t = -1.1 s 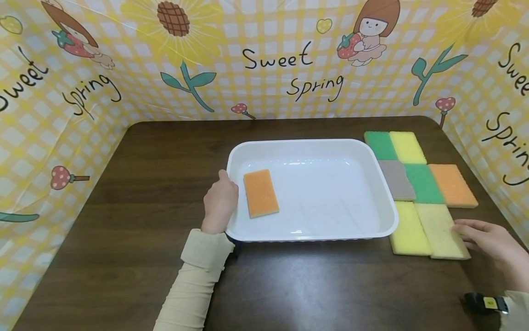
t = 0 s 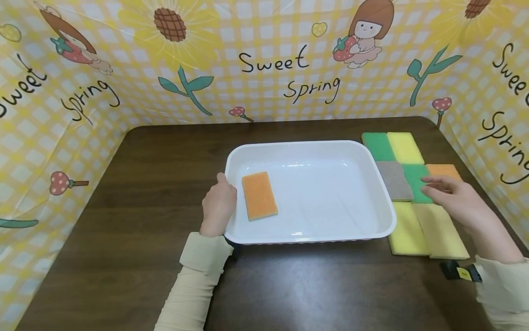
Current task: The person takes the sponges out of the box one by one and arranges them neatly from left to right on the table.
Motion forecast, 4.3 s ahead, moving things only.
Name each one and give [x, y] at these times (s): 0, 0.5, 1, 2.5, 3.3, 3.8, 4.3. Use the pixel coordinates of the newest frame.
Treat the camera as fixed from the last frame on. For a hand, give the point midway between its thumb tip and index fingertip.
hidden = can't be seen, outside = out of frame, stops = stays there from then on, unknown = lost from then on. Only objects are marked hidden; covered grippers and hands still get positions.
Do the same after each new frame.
right hand: [410, 181] [374, 167] [340, 160] [279, 168] [261, 181] [261, 188] [258, 192]

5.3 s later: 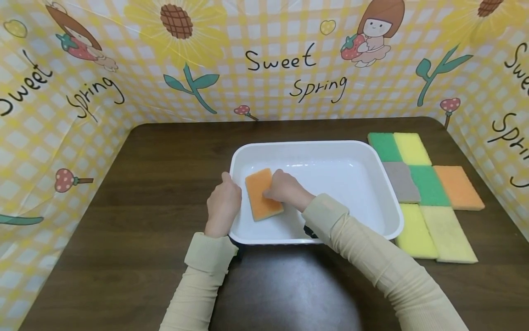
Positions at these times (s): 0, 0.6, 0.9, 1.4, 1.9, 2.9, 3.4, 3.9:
orange sponge: [264, 194] [266, 186] [269, 181] [275, 170] [285, 162] [322, 152] [342, 150] hidden
right hand: [262, 188] [266, 180] [269, 177] [276, 167] [287, 158] [323, 149] [342, 146] unknown

